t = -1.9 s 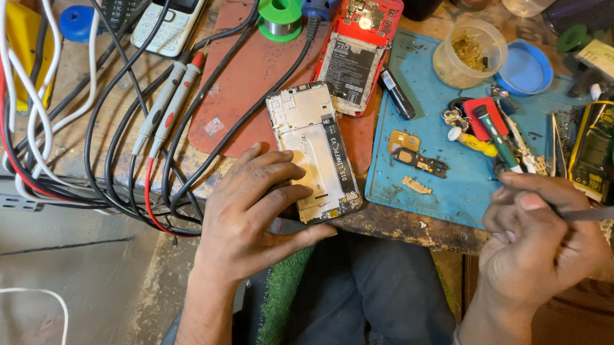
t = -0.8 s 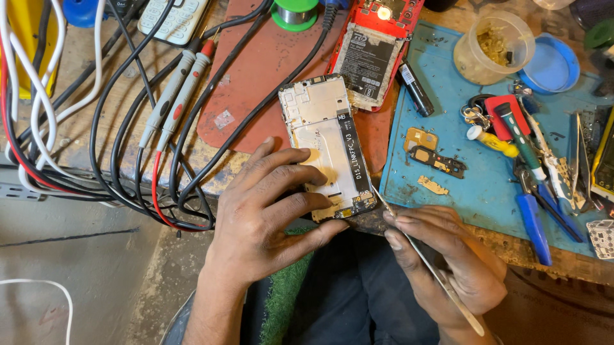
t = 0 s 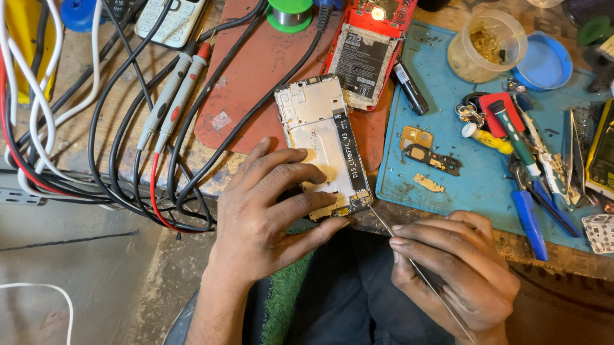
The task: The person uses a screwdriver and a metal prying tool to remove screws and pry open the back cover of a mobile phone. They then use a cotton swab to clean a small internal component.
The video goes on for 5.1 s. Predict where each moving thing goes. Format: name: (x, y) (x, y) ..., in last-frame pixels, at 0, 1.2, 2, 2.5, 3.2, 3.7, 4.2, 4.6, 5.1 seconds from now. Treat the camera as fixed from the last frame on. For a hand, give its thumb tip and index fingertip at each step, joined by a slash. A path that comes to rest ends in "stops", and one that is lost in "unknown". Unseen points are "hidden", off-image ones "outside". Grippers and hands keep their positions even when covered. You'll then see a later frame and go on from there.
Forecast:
metal tweezers: (422, 275) (388, 260) (400, 262) (413, 259) (394, 214) (406, 199) (418, 214) (413, 216) (430, 220)
phone midframe with black flex cable: (323, 147) (323, 147) (323, 147) (323, 147) (332, 140) (338, 139) (309, 166) (311, 169) (338, 146)
left hand: (340, 223)/(328, 200) (339, 219)/(327, 200) (340, 220)/(327, 201) (339, 218)/(328, 199) (348, 211)/(334, 181) (253, 183)/(215, 119) (279, 181)/(222, 100) (292, 200)/(230, 127) (286, 214)/(221, 120)
right hand: (397, 243)/(399, 238) (376, 241)/(376, 243) (384, 237)/(391, 238) (398, 235)/(408, 225) (333, 234)/(376, 199) (335, 199)/(391, 185) (367, 236)/(401, 202) (350, 232)/(394, 206) (372, 235)/(414, 213)

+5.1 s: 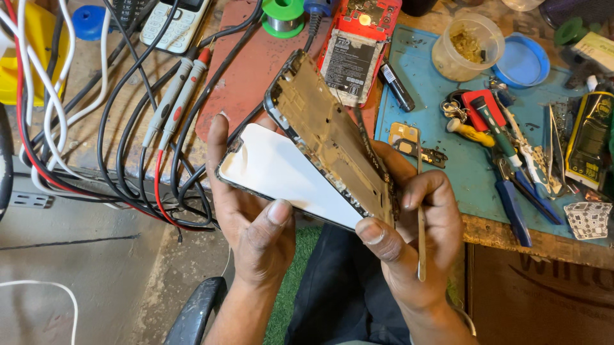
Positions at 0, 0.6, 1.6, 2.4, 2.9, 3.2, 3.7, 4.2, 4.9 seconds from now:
metal tweezers: (420, 211) (408, 211) (451, 275) (452, 254) (498, 244) (451, 205) (388, 202) hidden hidden
phone midframe with black flex cable: (331, 142) (307, 162) (280, 184) (293, 183) (314, 181) (316, 179) (307, 176) (422, 236) (415, 245)
phone display panel with shiny metal back: (283, 177) (268, 183) (251, 203) (264, 195) (279, 198) (280, 198) (270, 202) (265, 182) (260, 178)
left hand: (283, 206)/(220, 121) (325, 229)/(287, 160) (270, 233)/(294, 136) (290, 229)/(308, 146) (323, 240)/(300, 163) (324, 242)/(301, 164) (310, 251)/(298, 160) (278, 213)/(281, 148) (307, 200)/(305, 162)
right hand: (365, 226)/(406, 206) (344, 243)/(390, 200) (406, 260)/(403, 234) (378, 256)/(395, 245) (478, 257)/(447, 241) (404, 257)/(418, 188) (323, 273)/(354, 182) (316, 276)/(366, 178) (319, 278)/(357, 182)

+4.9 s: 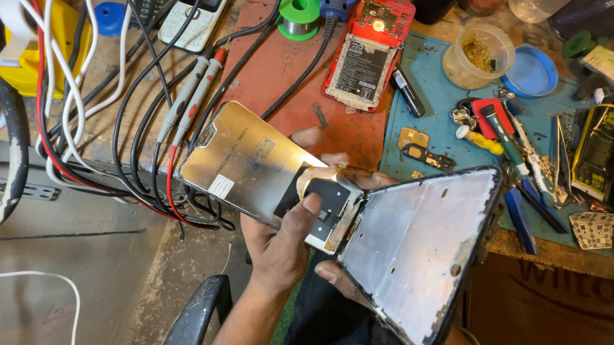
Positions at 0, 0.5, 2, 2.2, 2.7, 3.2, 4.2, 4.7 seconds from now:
phone midframe with black flex cable: (420, 249) (425, 268) (428, 266) stops
left hand: (314, 201)/(313, 164) (285, 193)/(294, 148) (289, 196)/(308, 153) (288, 196)/(311, 151) (288, 196)/(312, 152) (287, 197)/(312, 155) (287, 197)/(311, 155) (285, 193)/(319, 157)
right hand: (323, 279)/(364, 185) (327, 274)/(365, 180) (341, 278)/(375, 185) (342, 278)/(374, 186) (345, 280)/(375, 189) (347, 280)/(375, 190) (353, 279)/(375, 190) (355, 283)/(372, 194)

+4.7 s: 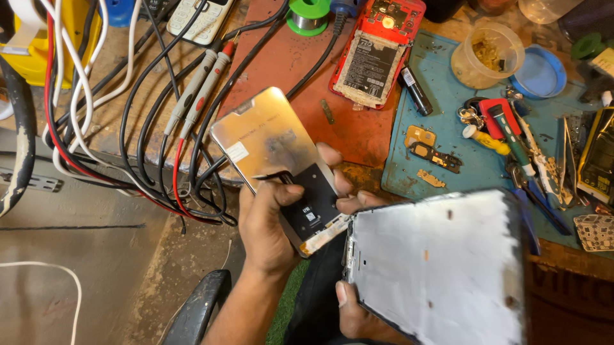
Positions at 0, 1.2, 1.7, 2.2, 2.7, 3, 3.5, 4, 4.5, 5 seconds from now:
metal tweezers: hidden hidden hidden (426, 253) (431, 243) (434, 245) (486, 260) (406, 307) (418, 297) (412, 299)
phone midframe with black flex cable: (434, 266) (422, 257) (369, 195) (285, 184) (273, 181) (280, 184) (267, 170) (261, 170) (263, 171) (266, 166)
phone display panel with shiny metal back: (281, 171) (284, 169) (297, 170) (225, 176) hidden hidden hidden hidden hidden (220, 180)
left hand: (289, 189)/(324, 153) (291, 181)/(320, 153) (318, 261)/(349, 163) (263, 238)/(300, 154) (236, 223)/(309, 152) (246, 225)/(312, 156) (210, 192)/(273, 127) (200, 176)/(255, 118) (202, 180)/(260, 121) (215, 187)/(270, 122)
right hand: (357, 281)/(376, 192) (365, 296)/(367, 211) (348, 297)/(374, 193) (366, 264)/(379, 207) (385, 243)/(372, 229) (382, 244)/(374, 228) (513, 239)/(437, 233) (391, 319)/(397, 289) (390, 296)/(397, 272) (380, 308)/(395, 279)

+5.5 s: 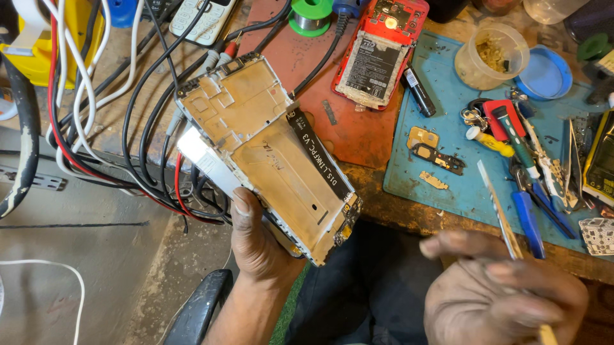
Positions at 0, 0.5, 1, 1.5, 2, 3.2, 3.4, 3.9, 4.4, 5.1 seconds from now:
metal tweezers: (513, 247) (432, 227) (461, 202) (410, 183) (426, 233) (586, 233) (566, 228) (513, 216) (455, 202) (415, 251)
phone midframe with black flex cable: (271, 158) (363, 155) (374, 133) (352, 148) (334, 147) (334, 147) (334, 147) (334, 147) (326, 149) (324, 147)
phone display panel with shiny metal back: (230, 182) (279, 174) (277, 175) (293, 180) (296, 183) (499, 115) (603, 139) (574, 148) stops
left hand: (239, 199)/(276, 147) (284, 206)/(307, 140) (193, 177)/(305, 134) (204, 180)/(314, 138) (219, 173)/(335, 162) (346, 190)/(344, 178) (318, 171)/(308, 167) (373, 209)/(354, 184) (344, 224)/(342, 196) (352, 219)/(347, 198)
right hand: (481, 297)/(481, 247) (389, 259)/(412, 207) (390, 221)/(440, 191) (366, 206)/(398, 170) (384, 240)/(415, 236) (538, 213)/(552, 229) outside/(606, 208) (584, 212)/(575, 219) (435, 188)/(443, 155) (392, 229)/(400, 214)

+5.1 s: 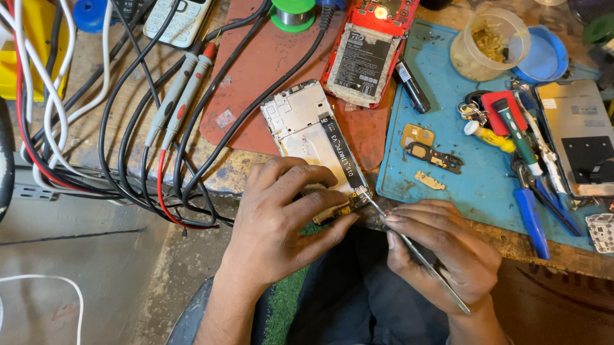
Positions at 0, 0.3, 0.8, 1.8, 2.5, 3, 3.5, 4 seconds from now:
metal tweezers: (414, 251) (419, 261) (427, 263) (394, 255) (391, 256) (386, 244) (591, 308) hidden
left hand: (349, 220)/(343, 199) (348, 222)/(345, 204) (349, 221)/(342, 206) (339, 215)/(337, 199) (338, 212)/(337, 199) (336, 212)/(333, 200) (332, 210)/(330, 200) (328, 208)/(324, 200)
right hand: (391, 228)/(398, 213) (390, 229)/(392, 226) (394, 229)/(397, 227) (379, 228)/(375, 227) (373, 225)/(374, 224) (374, 222)/(375, 219) (549, 270)/(558, 246) (580, 271)/(580, 269)

